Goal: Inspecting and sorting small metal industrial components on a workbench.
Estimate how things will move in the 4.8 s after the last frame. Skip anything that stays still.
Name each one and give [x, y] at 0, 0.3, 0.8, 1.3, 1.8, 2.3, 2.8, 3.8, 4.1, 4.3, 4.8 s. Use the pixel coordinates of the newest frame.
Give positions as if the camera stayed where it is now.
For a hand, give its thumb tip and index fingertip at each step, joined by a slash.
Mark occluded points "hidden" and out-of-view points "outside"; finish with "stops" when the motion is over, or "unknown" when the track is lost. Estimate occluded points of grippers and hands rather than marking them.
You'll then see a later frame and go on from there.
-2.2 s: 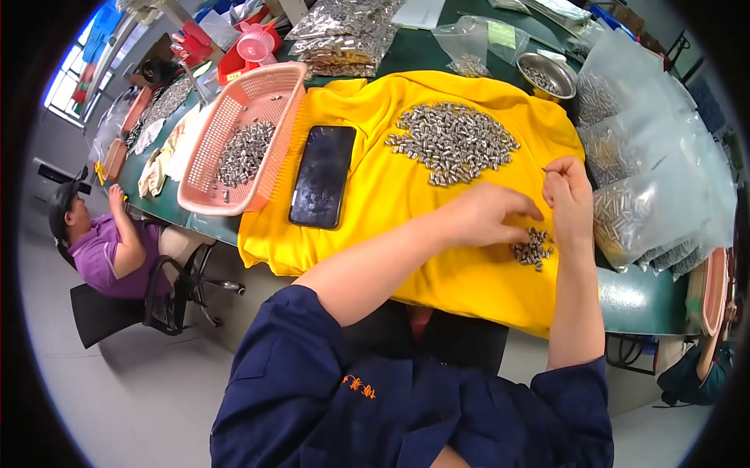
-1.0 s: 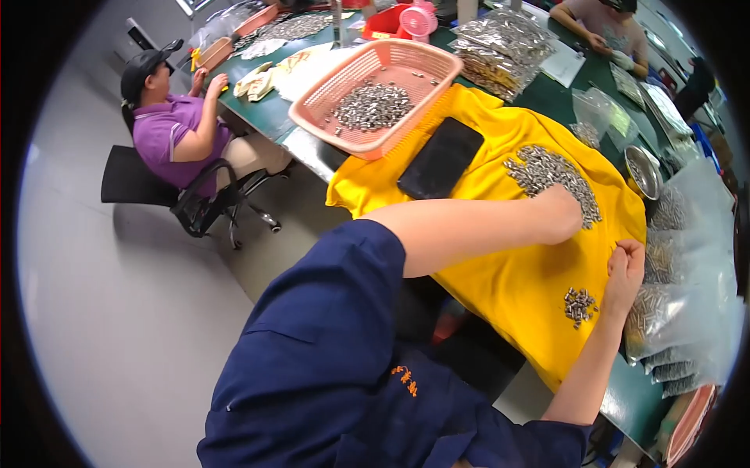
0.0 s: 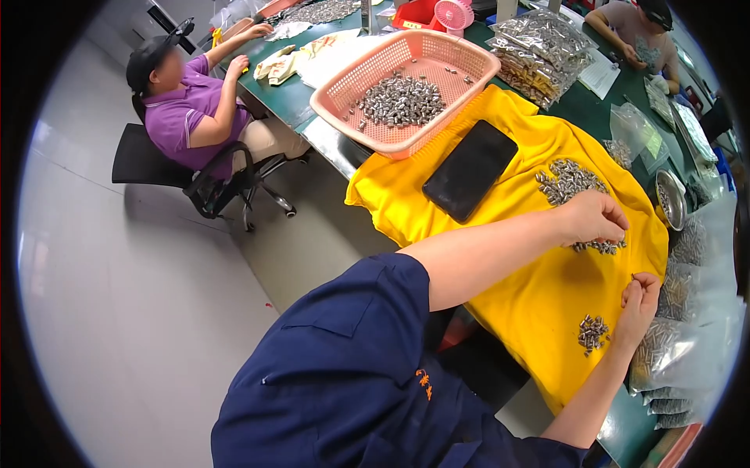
thin metal gauge pin: [634, 276] [635, 277] [634, 278] [636, 286] [617, 279] [617, 278] [612, 279] [616, 280] [610, 277] [621, 278] [619, 274]
small silver metal sleeve: hidden hidden [624, 268] [618, 270] [611, 272] [611, 271] [609, 274] [611, 274] [605, 272] [608, 267] [613, 255]
left hand: [620, 236]/[622, 229] [620, 255]/[621, 251] [618, 270]/[620, 265] [617, 271]/[621, 267] [609, 265]/[613, 262] [607, 266]/[612, 263] [606, 271]/[610, 267] [608, 270]/[612, 266] [603, 271]/[607, 268] [596, 250]/[600, 245] [608, 253]/[613, 251]
right hand: [635, 281]/[635, 278] [635, 282]/[636, 279] [636, 280]/[637, 279] [636, 289]/[637, 286] [624, 285]/[623, 281] [621, 284]/[620, 282] [615, 285]/[619, 281] [619, 285]/[622, 283] [613, 283]/[615, 280] [621, 282]/[624, 279] [623, 283]/[624, 279]

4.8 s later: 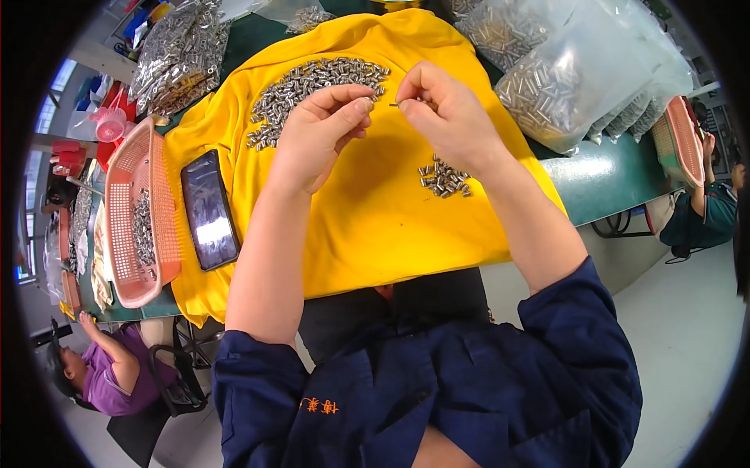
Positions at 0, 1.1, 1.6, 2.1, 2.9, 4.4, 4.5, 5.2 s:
thin metal gauge pin: [395, 105] [426, 66] [410, 80] [405, 85] [393, 109] [396, 102] [395, 104] [396, 114]
small silver metal sleeve: [371, 99] [423, 151] hidden hidden hidden hidden hidden hidden
small silver metal sleeve: hidden hidden hidden [345, 118] [383, 111] [376, 109] [378, 106] [390, 114]
left hand: [362, 106]/[368, 96] [408, 151]/[413, 135] [348, 128]/[349, 107] [341, 116]/[339, 107] [363, 103]/[377, 96] [368, 115]/[373, 103] [369, 111]/[374, 100] [376, 113]/[380, 104]
right hand: [408, 106]/[407, 101] [434, 64]/[434, 63] [418, 82]/[419, 77] [414, 89]/[414, 84] [401, 108]/[397, 104] [407, 100]/[402, 97] [405, 105]/[402, 101] [405, 113]/[404, 109]

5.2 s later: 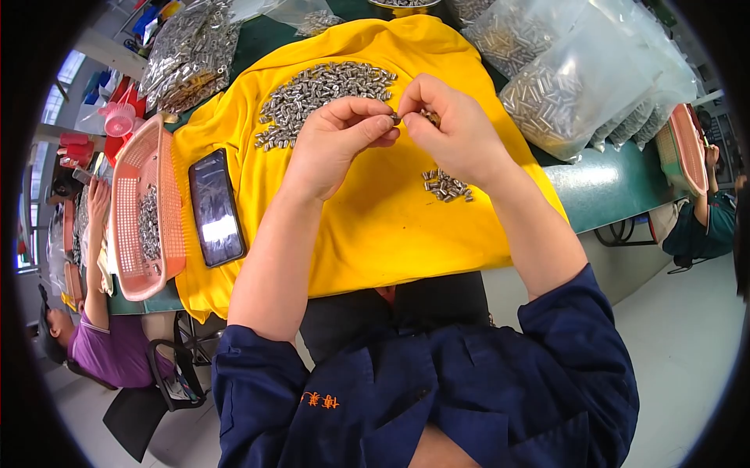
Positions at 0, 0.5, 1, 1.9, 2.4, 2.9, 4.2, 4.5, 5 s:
thin metal gauge pin: [401, 119] [400, 112] [401, 116] [450, 70] [424, 88] [412, 86] [415, 161] [428, 176] [472, 205]
small silver metal sleeve: [395, 119] [387, 113] [394, 116] [316, 93] hidden hidden hidden hidden hidden
left hand: [382, 118]/[386, 109] [375, 112]/[379, 104] [381, 120]/[385, 110] [324, 96]/[325, 89] outside [337, 136]/[332, 113] [336, 124]/[337, 112] [314, 118]/[310, 108] [313, 116]/[307, 101]
right hand: [410, 118]/[409, 115] [411, 112]/[411, 107] [410, 116]/[410, 112] [451, 79]/[449, 74] [427, 96]/[431, 87] [420, 96]/[424, 86] [429, 167]/[428, 159] [446, 178]/[444, 177] [481, 212]/[482, 203]

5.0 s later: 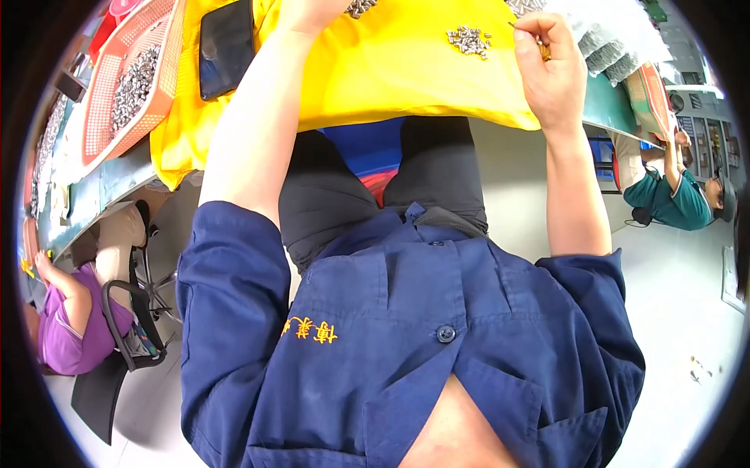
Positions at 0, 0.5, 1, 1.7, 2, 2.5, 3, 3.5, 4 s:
thin metal gauge pin: [513, 26] [487, 16] outside outside [443, 2] outside outside outside outside
small silver metal sleeve: hidden hidden outside [436, 2] [435, 6] outside outside [436, 1] hidden
left hand: outside outside outside [428, 0]/outside [428, 4]/[429, 2] outside outside outside [442, 20]/[448, 10]
right hand: [520, 31]/[521, 25] [493, 23]/[494, 15] outside outside [450, 3]/[449, 1] outside outside outside outside

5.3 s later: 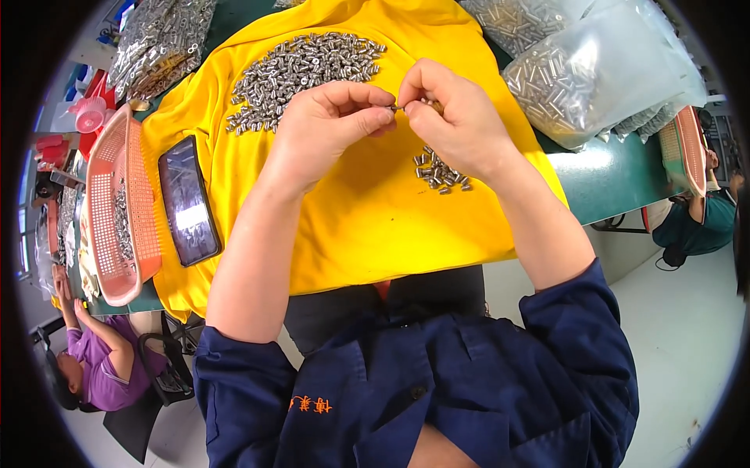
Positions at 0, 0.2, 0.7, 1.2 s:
thin metal gauge pin: [401, 108] [400, 112] [413, 86] [421, 96]
small silver metal sleeve: [393, 108] [395, 113] [372, 92] [400, 90]
left hand: [384, 112]/[388, 101] [386, 116]/[389, 104] [367, 101]/[372, 87] [391, 92]/[398, 87]
right hand: [412, 108]/[412, 103] [409, 112]/[411, 101] [426, 84]/[426, 81] [430, 97]/[425, 92]

